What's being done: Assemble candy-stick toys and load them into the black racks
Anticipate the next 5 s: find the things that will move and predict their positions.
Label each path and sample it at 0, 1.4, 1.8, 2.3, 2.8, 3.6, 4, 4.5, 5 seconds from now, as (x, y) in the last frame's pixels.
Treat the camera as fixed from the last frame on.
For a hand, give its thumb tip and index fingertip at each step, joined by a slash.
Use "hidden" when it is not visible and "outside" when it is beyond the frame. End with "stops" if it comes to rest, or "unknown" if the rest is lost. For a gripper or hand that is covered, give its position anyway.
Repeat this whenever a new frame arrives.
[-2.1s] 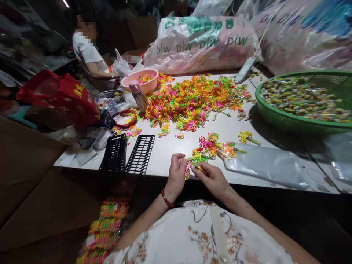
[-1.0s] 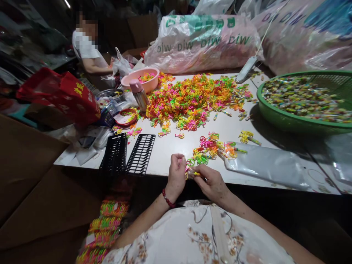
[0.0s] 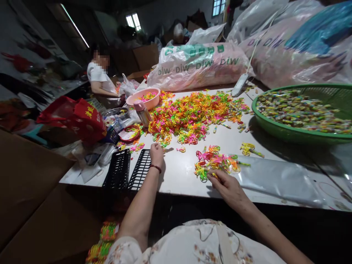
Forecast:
orange and yellow toy bicycle: hidden (154, 150) (154, 150) (154, 150) (154, 150) (155, 143) (177, 160) (176, 166) (178, 165)
left hand: (161, 145)/(162, 145) (187, 175)/(184, 171) (188, 173)/(187, 174) (186, 171)/(186, 175) (185, 171)/(184, 178) (155, 145)/(155, 147) (178, 156)/(176, 156) (173, 159)/(171, 160) (178, 161)/(175, 162)
right hand: (209, 176)/(207, 179) (198, 178)/(201, 179) (197, 179)/(196, 177) (194, 185)/(192, 183) (191, 191)/(188, 192) (245, 156)/(241, 156) (255, 150)/(254, 150) (238, 138)/(240, 136) (233, 129)/(236, 127)

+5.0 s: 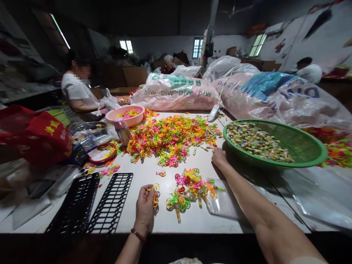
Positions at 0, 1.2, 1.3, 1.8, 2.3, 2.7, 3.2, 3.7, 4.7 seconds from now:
orange and yellow toy bicycle: (155, 195) (157, 210) (161, 217) (169, 225) (172, 227) (170, 228) (169, 230) (171, 232) (177, 225)
small bunch of yellow candy sticks: hidden (188, 206) (186, 209) (186, 219) (188, 219) (187, 222) (187, 225) (185, 238) (185, 237)
left hand: (155, 188)/(153, 188) (156, 193)/(156, 194) (158, 195)/(159, 199) (165, 203)/(167, 207) (171, 207)/(171, 207) (168, 206)/(165, 202) (168, 208)/(166, 206) (169, 210)/(168, 207) (174, 207)/(174, 218)
right hand: (209, 152)/(212, 149) (181, 206)/(179, 208) (179, 210)/(179, 214) (177, 221)/(176, 222) (178, 222)/(178, 218) (177, 225)/(177, 222) (178, 227)/(179, 226) (181, 237)/(175, 235) (186, 235)/(181, 241)

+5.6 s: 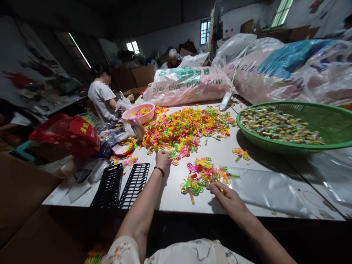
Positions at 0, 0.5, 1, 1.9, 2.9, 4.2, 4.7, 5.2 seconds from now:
yellow toy bicycle: (172, 156) (171, 180) (177, 187) (187, 200) (188, 200) (215, 179) (230, 174) (230, 174)
small bunch of yellow candy sticks: (218, 188) (207, 190) (205, 193) (202, 201) (204, 202) (227, 188) (221, 192) (207, 200)
left hand: (173, 151)/(168, 154) (168, 180)/(169, 178) (175, 182)/(180, 188) (182, 187)/(182, 191) (184, 195)/(183, 192) (181, 169)/(182, 173) (174, 156)/(174, 155) (162, 159)/(162, 157)
right hand: (211, 185)/(211, 193) (198, 188)/(196, 186) unknown

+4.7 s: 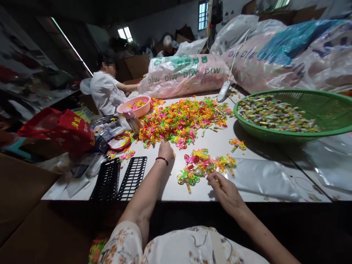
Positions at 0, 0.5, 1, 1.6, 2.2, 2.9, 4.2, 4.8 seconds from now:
green toy bicycle with red wheel: hidden (152, 145) (164, 169) (186, 178) (180, 186) (179, 191) (182, 195) (184, 190)
small bunch of yellow candy sticks: (216, 180) (202, 189) hidden hidden hidden hidden hidden hidden
left hand: (171, 148)/(171, 147) (159, 152)/(159, 150) (163, 164)/(161, 161) (188, 182)/(189, 183) (183, 187)/(184, 179) (177, 179)/(176, 179) (176, 179)/(174, 177) (181, 180)/(181, 188)
right hand: (209, 177)/(208, 184) (194, 186)/(195, 193) (189, 183)/(187, 187) (191, 192)/(189, 195) (195, 182)/(193, 183) (189, 188)/(187, 185) (187, 196)/(184, 195) (188, 193)/(190, 202)

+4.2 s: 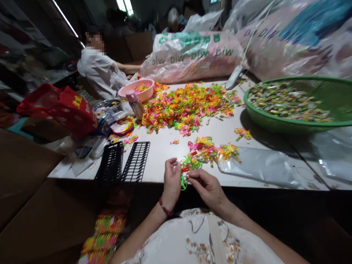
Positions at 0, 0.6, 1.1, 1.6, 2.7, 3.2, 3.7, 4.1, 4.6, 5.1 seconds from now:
green toy bicycle with red wheel: (184, 177) (187, 174) (182, 159) hidden hidden hidden hidden hidden hidden hidden
orange toy bicycle: hidden hidden hidden hidden hidden (143, 122) (151, 128) (166, 139) (184, 167) (184, 165)
bunch of multicolored candy sticks: hidden hidden hidden hidden (209, 123) (207, 130) (204, 141) (200, 154) (194, 160) (198, 167)
left hand: (179, 163)/(177, 161) (184, 164)/(184, 172) (180, 150)/(180, 156) (181, 138)/(181, 136) (158, 129)/(160, 131) (141, 120)/(139, 122) (149, 120)/(149, 125) (162, 136)/(161, 137) (187, 156)/(187, 159) (182, 153)/(182, 158)
right hand: (189, 179)/(187, 178) (190, 176)/(192, 185) (210, 159)/(206, 163) (221, 117)/(223, 117) (208, 125)/(211, 126) unknown

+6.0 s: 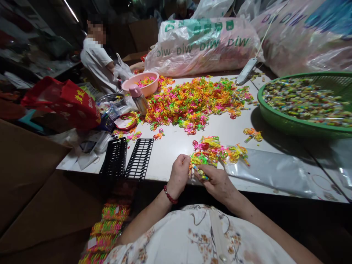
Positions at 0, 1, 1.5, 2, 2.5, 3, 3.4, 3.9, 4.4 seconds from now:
pink and orange toy bicycle: (159, 134) (163, 135) (191, 156) (194, 163) (194, 163) hidden hidden hidden hidden
red and orange toy bicycle: hidden hidden hidden hidden hidden hidden (150, 124) (165, 137) (150, 124)
bunch of multicolored candy sticks: (201, 175) (215, 164) (206, 162) (207, 165) (203, 170) (214, 165) (227, 168) (207, 163) (207, 173)
left hand: (192, 157)/(191, 163) (162, 132)/(163, 134) (190, 148)/(189, 152) (192, 151)/(192, 157) (191, 153)/(190, 158) (184, 141)/(188, 147) (159, 127)/(156, 125) (165, 134)/(165, 136) (157, 125)/(153, 124)
right hand: (200, 176)/(194, 173) (207, 163)/(204, 161) (199, 161)/(198, 163) (198, 164)/(200, 170) (197, 167)/(197, 171) (209, 162)/(205, 159) (220, 164)/(215, 160) (201, 165)/(205, 172) (201, 172)/(205, 180)

